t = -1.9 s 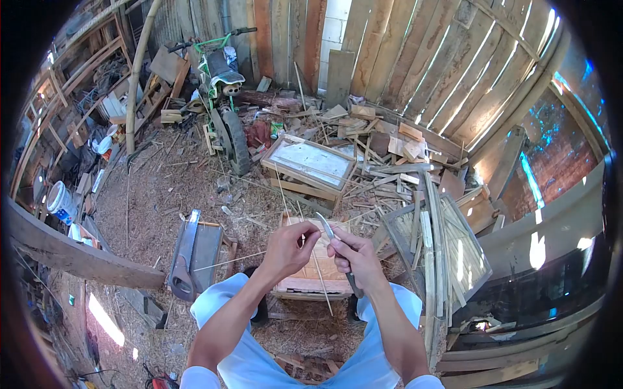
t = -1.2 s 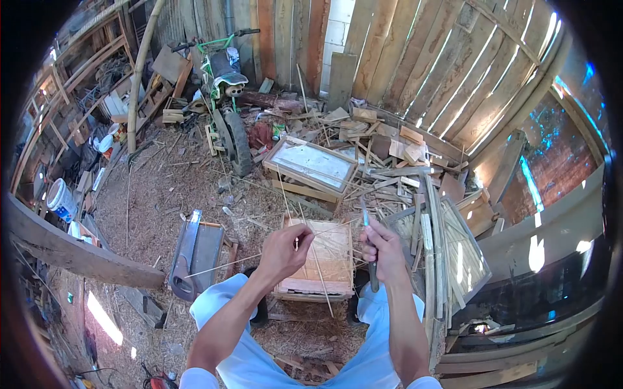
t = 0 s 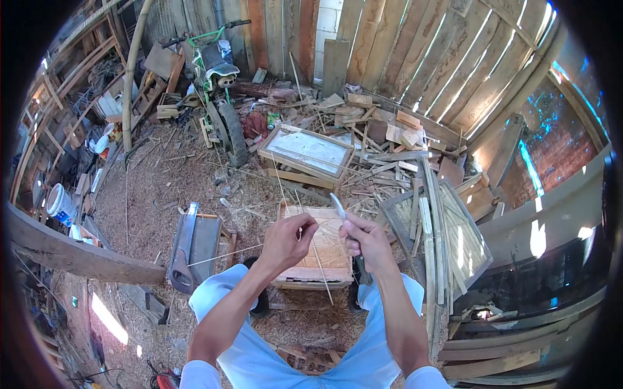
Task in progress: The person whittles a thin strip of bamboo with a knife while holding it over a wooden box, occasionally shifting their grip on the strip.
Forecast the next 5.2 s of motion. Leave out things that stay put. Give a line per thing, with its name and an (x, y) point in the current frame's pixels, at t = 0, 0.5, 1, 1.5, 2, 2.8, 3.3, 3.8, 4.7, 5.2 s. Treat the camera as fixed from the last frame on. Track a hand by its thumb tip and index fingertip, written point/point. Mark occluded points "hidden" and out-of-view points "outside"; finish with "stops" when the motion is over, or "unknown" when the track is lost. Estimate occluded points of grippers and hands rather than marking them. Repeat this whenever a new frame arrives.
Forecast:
knife with dark handle: (352, 237) (380, 227) (348, 240) (345, 245) (349, 241) (348, 240) (370, 228) (363, 233) (346, 245) (361, 237)
right hand: (346, 222)/(340, 213) (381, 206)/(377, 196) (340, 227)/(334, 214) (340, 229)/(332, 215) (344, 226)/(337, 217) (343, 225)/(335, 214) (369, 211)/(362, 202) (362, 215)/(355, 204) (342, 230)/(333, 220) (363, 216)/(358, 204)

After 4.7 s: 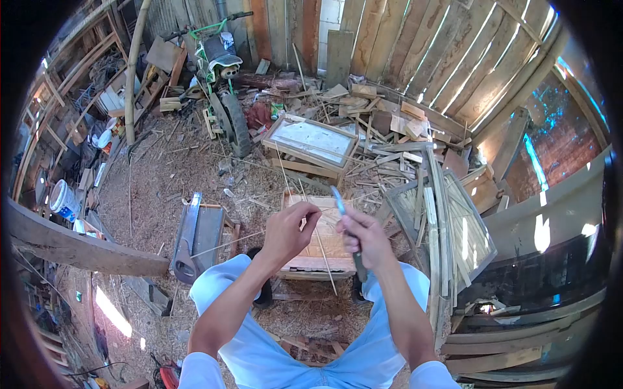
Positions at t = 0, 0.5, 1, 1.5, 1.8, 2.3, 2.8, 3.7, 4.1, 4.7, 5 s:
knife with dark handle: (350, 233) (365, 225) (364, 226) (386, 218) (345, 232) (344, 235) (343, 236) (366, 228) (383, 216) (373, 223) (358, 228)
thin bamboo strip: (287, 224) (284, 221) (286, 219) (282, 212) (295, 217) (297, 213) (296, 216) (287, 212) (284, 210) (287, 210) (290, 213)
left hand: (318, 212)/(316, 210) (311, 210)/(308, 207) (312, 212)/(309, 209) (301, 209)/(300, 204) (318, 211)/(316, 207) (314, 211)/(311, 208) (311, 213)/(310, 210) (304, 208)/(302, 205) (297, 208)/(296, 206) (300, 209)/(299, 206) (307, 211)/(306, 208)
right hand: (346, 217)/(337, 207) (368, 203)/(362, 191) (362, 208)/(355, 197) (389, 196)/(382, 184) (342, 214)/(335, 205) (344, 217)/(337, 206) (338, 220)/(329, 209) (365, 208)/(357, 194) (385, 197)/(380, 179) (374, 203)/(365, 189) (357, 209)/(348, 198)

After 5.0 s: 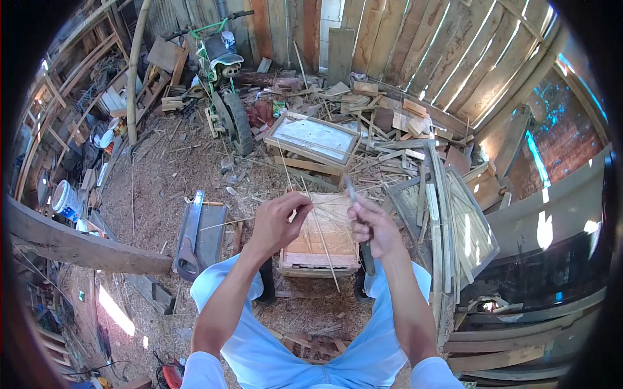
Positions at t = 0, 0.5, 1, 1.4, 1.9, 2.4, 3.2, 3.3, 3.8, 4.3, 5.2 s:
knife with dark handle: (360, 224) (359, 225) (373, 217) (361, 221) (369, 217) (366, 223) (375, 218) (365, 222) (380, 213) (355, 220) (345, 231)
thin bamboo strip: (292, 208) (291, 206) (281, 207) (289, 208) (285, 207) (283, 207) (284, 206) (284, 206) (285, 204) (296, 213) (306, 216)
left hand: (309, 206)/(308, 203) (302, 204)/(302, 201) (301, 203)/(300, 200) (309, 205)/(309, 203) (303, 206)/(303, 202) (300, 205)/(300, 202) (299, 205)/(298, 203) (300, 205)/(299, 202) (297, 198)/(295, 195) (313, 207)/(311, 203) (318, 213)/(318, 209)
right hand: (359, 204)/(349, 193) (361, 205)/(353, 191) (374, 196)/(367, 183) (359, 203)/(353, 190) (368, 199)/(360, 188) (365, 204)/(359, 190) (377, 198)/(369, 183) (366, 203)/(358, 189) (382, 197)/(377, 178) (349, 208)/(342, 194) (337, 219)/(326, 209)

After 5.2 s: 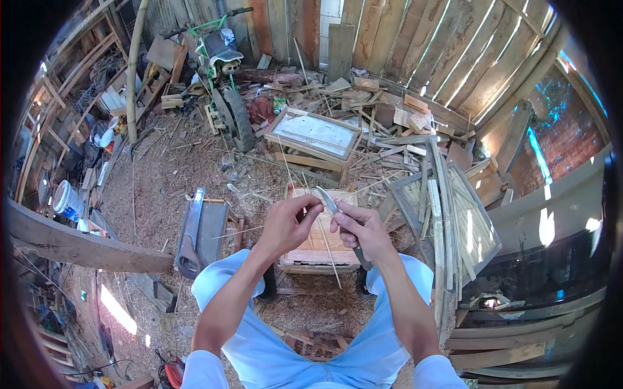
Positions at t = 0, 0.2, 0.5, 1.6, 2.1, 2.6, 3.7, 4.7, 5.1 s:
knife with dark handle: (347, 228) (347, 226) (351, 223) (383, 207) (366, 213) (348, 225) (370, 214) stops
left hand: (319, 209)/(319, 206) (320, 208)/(318, 205) (315, 209)/(313, 207) (308, 207)/(307, 205) (312, 206)/(312, 208) (317, 207)/(317, 210) (310, 209)/(311, 211) stops
right hand: (338, 215)/(327, 206) (344, 210)/(334, 200) (345, 210)/(336, 205) (383, 189)/(375, 176) (363, 197)/(353, 186) (343, 211)/(334, 201) (367, 197)/(358, 186) stops

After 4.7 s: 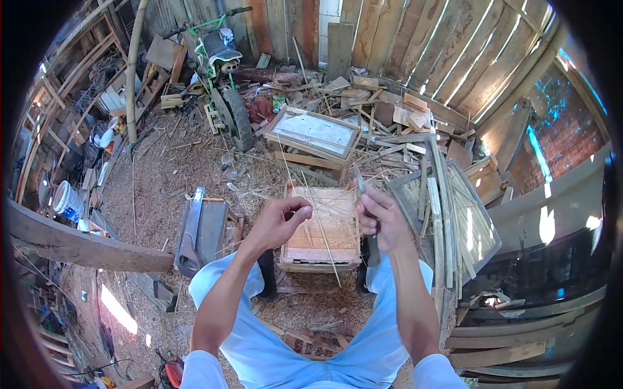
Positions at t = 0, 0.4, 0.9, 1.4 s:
knife with dark handle: (367, 212) (367, 214) (384, 208) (353, 217)
right hand: (366, 196)/(356, 184) (367, 198)/(358, 185) (382, 189)/(374, 173) (349, 202)/(342, 192)

